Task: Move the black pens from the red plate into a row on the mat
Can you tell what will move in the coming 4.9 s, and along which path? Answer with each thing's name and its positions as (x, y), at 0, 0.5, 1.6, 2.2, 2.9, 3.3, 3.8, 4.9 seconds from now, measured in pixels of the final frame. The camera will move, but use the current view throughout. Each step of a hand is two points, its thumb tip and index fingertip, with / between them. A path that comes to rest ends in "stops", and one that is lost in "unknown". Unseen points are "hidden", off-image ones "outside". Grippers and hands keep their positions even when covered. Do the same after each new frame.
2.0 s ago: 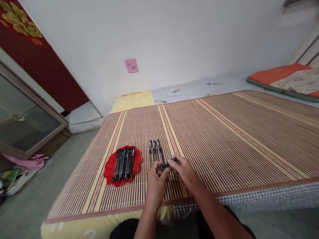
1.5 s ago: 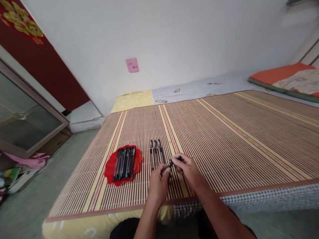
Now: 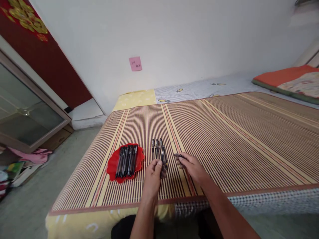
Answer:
black pen: (163, 163) (157, 159) (154, 157) (158, 159) (167, 161) (164, 169) (157, 164) (159, 164)
black pen cap: (178, 156) (176, 139) (166, 138) (164, 142) stops
thin pen refill: hidden hidden hidden hidden hidden (182, 147) (169, 151) hidden
left hand: (163, 159)/(163, 166) (158, 158)/(158, 164) (154, 158)/(155, 163) (159, 158)/(159, 164) (167, 162)/(168, 170) (169, 167)/(166, 174) (167, 163)/(166, 165) (161, 165)/(166, 161)
right hand: (178, 157)/(174, 155) (171, 141)/(174, 141) (164, 141)/(165, 140) (163, 149)/(163, 152) (168, 148)/(168, 148) (189, 136)/(190, 135) (171, 142)/(171, 141) (156, 161)/(159, 161)

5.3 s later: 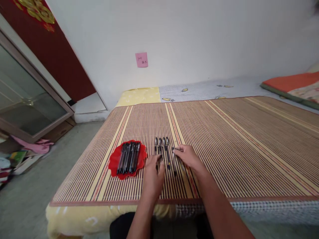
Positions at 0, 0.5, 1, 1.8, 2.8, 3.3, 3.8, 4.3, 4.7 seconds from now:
black pen: (174, 163) (174, 161) (175, 159) (176, 159) (174, 156) stops
left hand: (163, 161)/(164, 156) (172, 172)/(176, 163) (174, 172)/(178, 164) (176, 174)/(181, 167) (178, 175)/(180, 166) (177, 174)/(179, 165) (177, 174)/(180, 167) (180, 176)/(179, 167) (181, 177)/(179, 167)
right hand: (173, 150)/(174, 153) (171, 148)/(171, 149) (174, 152)/(172, 148) (175, 150)/(170, 147) stops

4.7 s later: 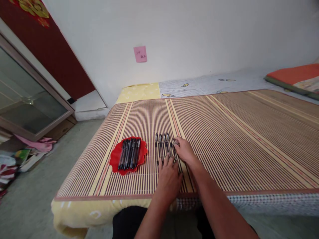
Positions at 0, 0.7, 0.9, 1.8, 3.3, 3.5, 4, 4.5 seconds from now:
left hand: (181, 172)/(180, 163) (181, 171)/(181, 161) (181, 171)/(181, 162) (182, 172)/(181, 161) (181, 171)/(180, 159) (180, 170)/(180, 159) (165, 159)/(168, 154) (131, 155)/(128, 155)
right hand: (175, 144)/(172, 141) (175, 145)/(172, 143) (175, 145)/(172, 143) (175, 148)/(172, 145) (175, 147)/(171, 145) (175, 146)/(172, 144) (176, 145)/(173, 143) (186, 138)/(184, 137)

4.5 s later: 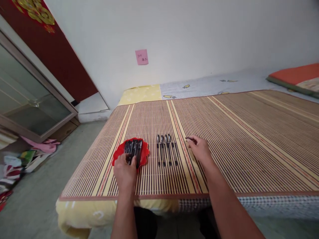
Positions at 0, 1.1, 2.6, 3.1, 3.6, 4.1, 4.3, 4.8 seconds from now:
black pen: (130, 156) (132, 153) (172, 155) (173, 160) (167, 155) (167, 156) (168, 156) (161, 151)
black pen cap: hidden hidden (176, 143) (191, 136) (185, 142) (182, 144) (182, 145) (182, 134)
left hand: (133, 156)/(130, 156) (134, 156)/(132, 157) (173, 158)/(171, 158) (174, 160)/(170, 165) (170, 158)/(167, 158) (170, 158)/(168, 159) (170, 156)/(170, 159) (161, 153)/(161, 156)
right hand: (187, 139)/(185, 139) (184, 141)/(181, 141) (172, 147)/(175, 150) (190, 135)/(192, 138) (175, 143)/(176, 146) (170, 147)/(172, 149) (172, 144)/(171, 146) (178, 134)/(177, 135)

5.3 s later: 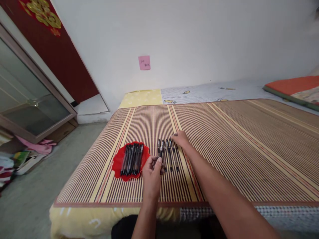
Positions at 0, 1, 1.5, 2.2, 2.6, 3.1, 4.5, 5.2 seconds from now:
black pen: (161, 155) (161, 156) (162, 156) (169, 160) (173, 161) (174, 165) (185, 160) (183, 159)
black pen cap: (175, 135) (174, 140) stops
left hand: (161, 157)/(161, 161) (161, 157)/(161, 162) (162, 158)/(163, 162) (170, 162)/(168, 164) (174, 162)/(170, 166) (175, 162)/(174, 170) (170, 162)/(172, 164) (170, 164)/(172, 165)
right hand: (172, 137)/(174, 139) (173, 139)/(173, 140) (174, 138)/(174, 139) (170, 151)/(170, 153) (171, 153)/(172, 155) (174, 152)/(173, 153) (184, 149)/(187, 153) (179, 147)/(178, 148)

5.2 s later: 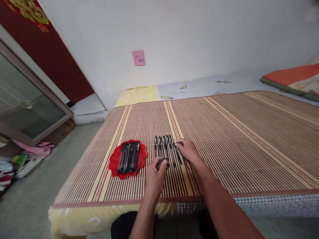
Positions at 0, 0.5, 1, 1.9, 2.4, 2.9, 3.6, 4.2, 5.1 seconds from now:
left hand: (166, 160)/(168, 162) (167, 161)/(168, 163) (167, 161)/(169, 163) (167, 161)/(169, 163) (167, 161)/(169, 163) (168, 162)/(171, 164) (171, 164)/(173, 164) stops
right hand: (176, 143)/(174, 144) (179, 143)/(175, 140) (178, 144)/(174, 140) (173, 147)/(171, 141) (174, 146)/(172, 140) (177, 145)/(173, 139) (172, 144)/(168, 139) (176, 143)/(170, 135) (182, 142)/(178, 140)

